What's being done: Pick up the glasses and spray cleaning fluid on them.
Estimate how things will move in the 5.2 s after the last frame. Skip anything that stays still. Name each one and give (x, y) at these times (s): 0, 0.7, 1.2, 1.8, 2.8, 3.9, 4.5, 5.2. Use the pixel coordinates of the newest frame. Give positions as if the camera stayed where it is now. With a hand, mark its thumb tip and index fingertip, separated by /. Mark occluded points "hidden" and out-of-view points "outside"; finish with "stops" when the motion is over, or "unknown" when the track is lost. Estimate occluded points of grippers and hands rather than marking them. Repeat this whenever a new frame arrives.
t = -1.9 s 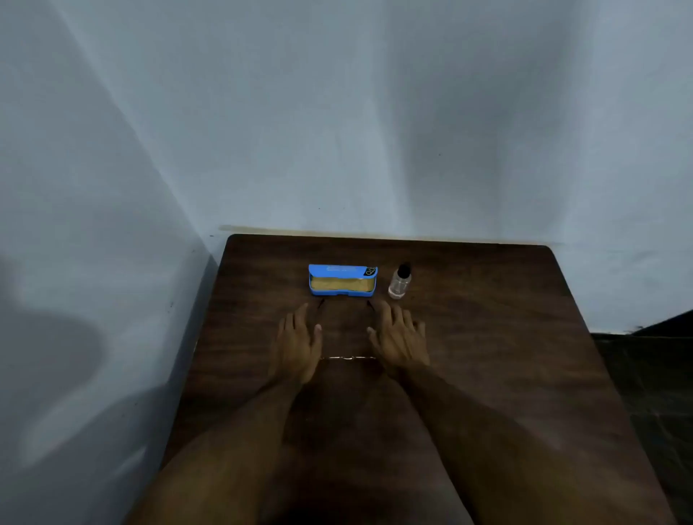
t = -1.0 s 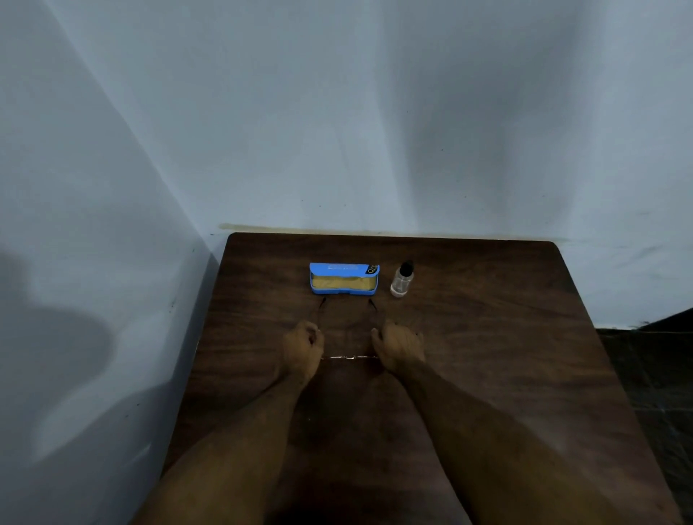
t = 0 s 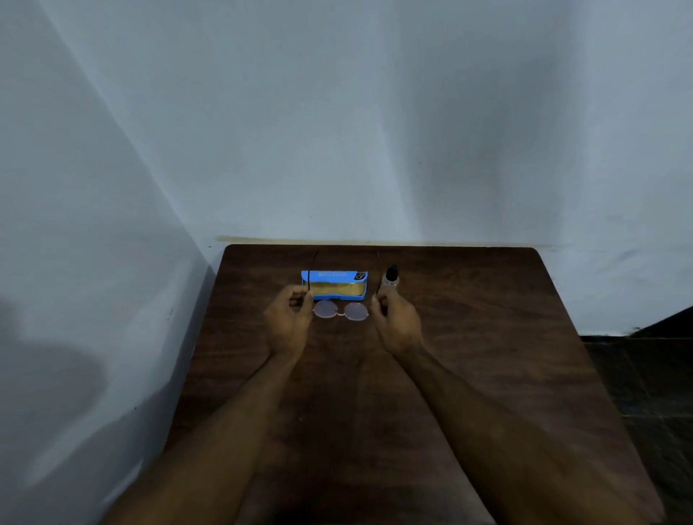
thin wire-framed eyeglasses: (341, 313) (355, 284) (361, 281) (355, 277) (364, 267) (351, 233) (352, 199) (368, 165)
clear spray bottle with black nozzle: (389, 281) (389, 281) (389, 281) (389, 281) (389, 281) (389, 284) (420, 259) (446, 246)
left hand: (309, 295)/(309, 292) (316, 260)/(316, 257) (326, 276)/(326, 273) (320, 286)/(324, 274) (332, 273)/(333, 271) (312, 244)/(317, 247) (301, 224)/(315, 225) (301, 192)/(318, 196)
right hand: (375, 302)/(376, 305) (393, 262)/(391, 264) (397, 260)/(393, 265) (383, 264)/(381, 273) (387, 258)/(389, 267) (382, 288)/(393, 270) (429, 237)/(428, 226) (454, 210)/(419, 207)

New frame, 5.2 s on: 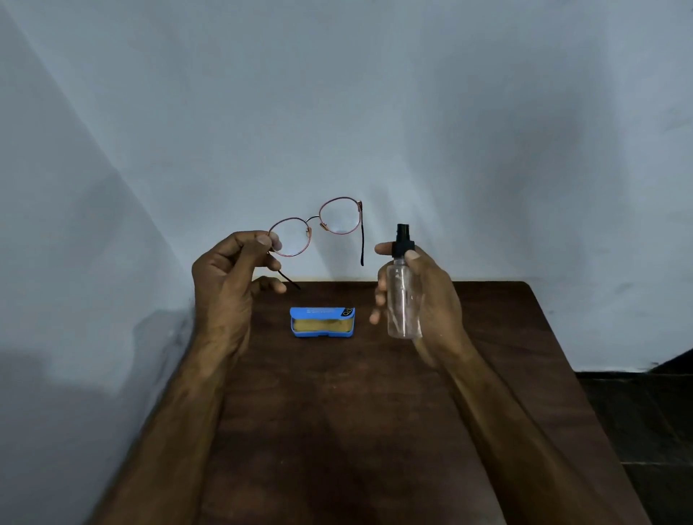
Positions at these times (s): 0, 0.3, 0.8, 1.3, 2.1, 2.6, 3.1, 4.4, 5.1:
thin wire-framed eyeglasses: (314, 220) (316, 216) (310, 204) (298, 203) (330, 199) (367, 202) (387, 205) (423, 218) (435, 218)
clear spray bottle with black nozzle: (403, 289) (405, 287) (398, 270) (390, 269) (413, 229) (439, 241) (462, 240) (445, 252) (486, 253)
left hand: (261, 243)/(275, 246) (258, 237)/(272, 243) (250, 225)/(264, 230) (241, 221)/(252, 223) (276, 209)/(284, 214) (312, 207)/(318, 214) (333, 207)/(336, 214) (399, 218)/(395, 221) (390, 217)/(388, 221)
right hand: (403, 256)/(375, 253) (406, 246)/(363, 257) (404, 224)/(370, 235) (393, 216)/(347, 194) (392, 216)/(392, 184) (420, 228)/(420, 194) (446, 225)/(452, 194) (431, 236)/(438, 201) (477, 235)/(486, 210)

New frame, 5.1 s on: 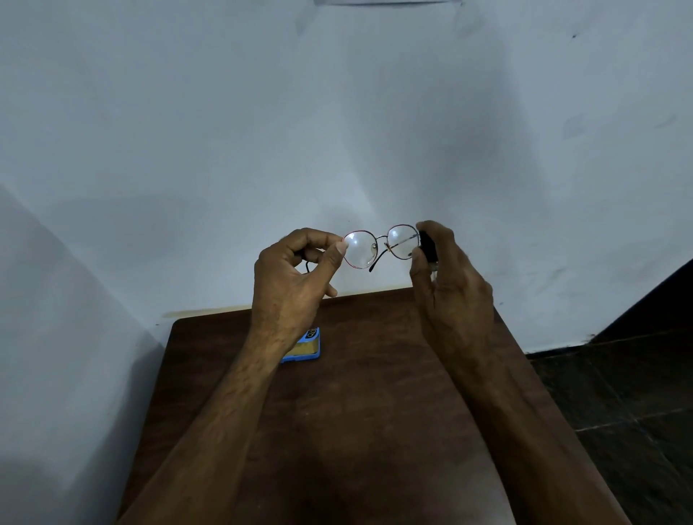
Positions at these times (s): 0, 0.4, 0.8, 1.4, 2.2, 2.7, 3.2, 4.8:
thin wire-framed eyeglasses: (381, 238) (382, 242) (376, 253) (365, 265) (367, 265) (356, 254) (339, 249) (363, 251)
clear spray bottle with black nozzle: (432, 266) (409, 273) (430, 270) (443, 271) (439, 249) (431, 247) (436, 265) hidden
left hand: (338, 242)/(337, 246) (344, 257)/(341, 252) (335, 271)/(335, 266) (316, 275)/(319, 265) (309, 279)/(301, 280) (303, 256)/(298, 254) (290, 246)/(285, 247) (305, 250)/(301, 252)
right hand: (421, 251)/(427, 227) (392, 258)/(398, 229) (414, 254)/(419, 222) (421, 249)/(439, 219) (419, 225)/(457, 192) (411, 226)/(450, 191) (426, 242)/(456, 209) unknown

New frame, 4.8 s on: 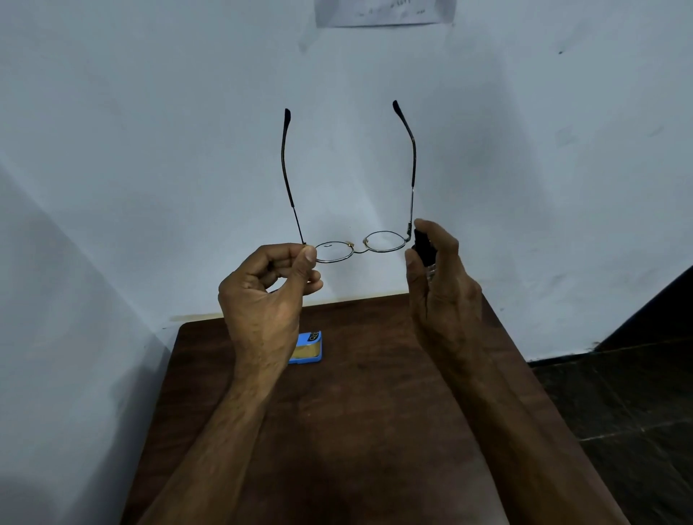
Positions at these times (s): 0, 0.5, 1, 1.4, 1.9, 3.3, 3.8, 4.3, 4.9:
thin wire-framed eyeglasses: (360, 250) (367, 255) (363, 257) (356, 263) (353, 263) (382, 242) (374, 252) (366, 261) (345, 255)
clear spray bottle with black nozzle: hidden hidden (446, 228) (449, 199) (444, 179) (354, 265) (368, 238) (383, 208) (364, 247)
left hand: (306, 249)/(303, 252) (313, 251)/(309, 254) (312, 252)/(307, 252) (307, 258)/(300, 257) (304, 259)/(298, 256) (334, 257)/(329, 246) unknown

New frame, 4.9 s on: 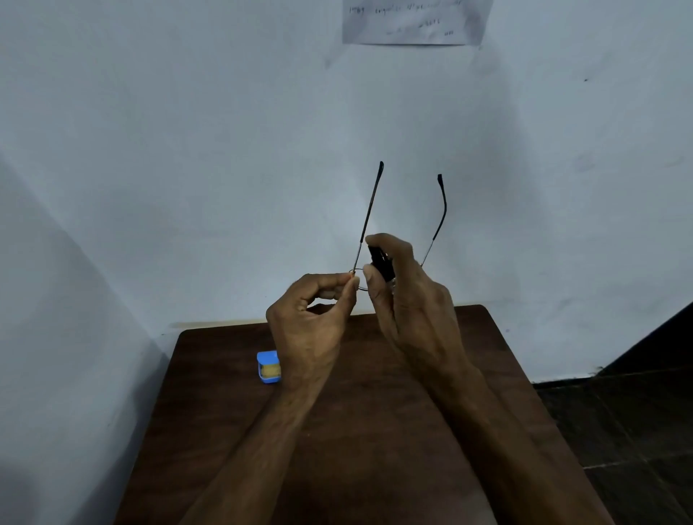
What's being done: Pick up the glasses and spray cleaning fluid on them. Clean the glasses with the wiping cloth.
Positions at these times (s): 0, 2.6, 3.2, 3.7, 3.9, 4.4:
thin wire-framed eyeglasses: (363, 278) (344, 330) (334, 342) (327, 344) (318, 343) (267, 347)
clear spray bottle with black nozzle: (387, 274) (381, 414) (380, 422) stops
left hand: (352, 279)/(346, 275) (305, 334)/(301, 332) (296, 345)/(294, 341) (289, 348)/(285, 340) (279, 348)/(274, 341) (225, 356)/(223, 351)
right hand: (368, 269)/(375, 241) (380, 408)/(378, 395) (378, 420)/(380, 402) (375, 430)/(392, 395) (368, 424)/(390, 385) (311, 389)/(308, 373)

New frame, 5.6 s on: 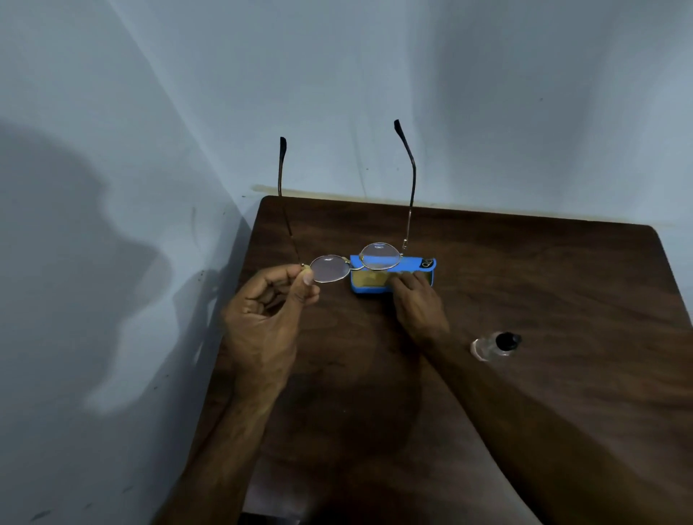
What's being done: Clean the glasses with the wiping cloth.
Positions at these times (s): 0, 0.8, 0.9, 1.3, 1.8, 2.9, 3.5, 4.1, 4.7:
thin wire-framed eyeglasses: (356, 266) (367, 284) (364, 286) (363, 292) (359, 295) (365, 285) (376, 262) (396, 242) (407, 257)
blue glasses case: (392, 275) (394, 322) (392, 320) (393, 321) (393, 320) (389, 340) stops
yellow wiping cloth: (379, 279) (374, 325) (373, 322) (375, 326) (374, 327) (387, 307) (403, 304) (437, 289) (443, 305)
left hand: (306, 274)/(302, 264) (316, 292)/(312, 282) (314, 294)/(310, 284) (312, 299)/(309, 290) (309, 304)/(305, 294) (310, 293)/(307, 280) (317, 269)/(315, 255) (329, 250)/(325, 237) (348, 250)/(347, 243)
right hand: (397, 298)/(390, 281) (393, 332)/(391, 311) (389, 334)/(388, 311) (396, 337)/(394, 320) (392, 335)/(391, 317) (402, 304)/(403, 304) (411, 310)/(418, 279) (450, 288)/(436, 279) (459, 287)/(453, 281)

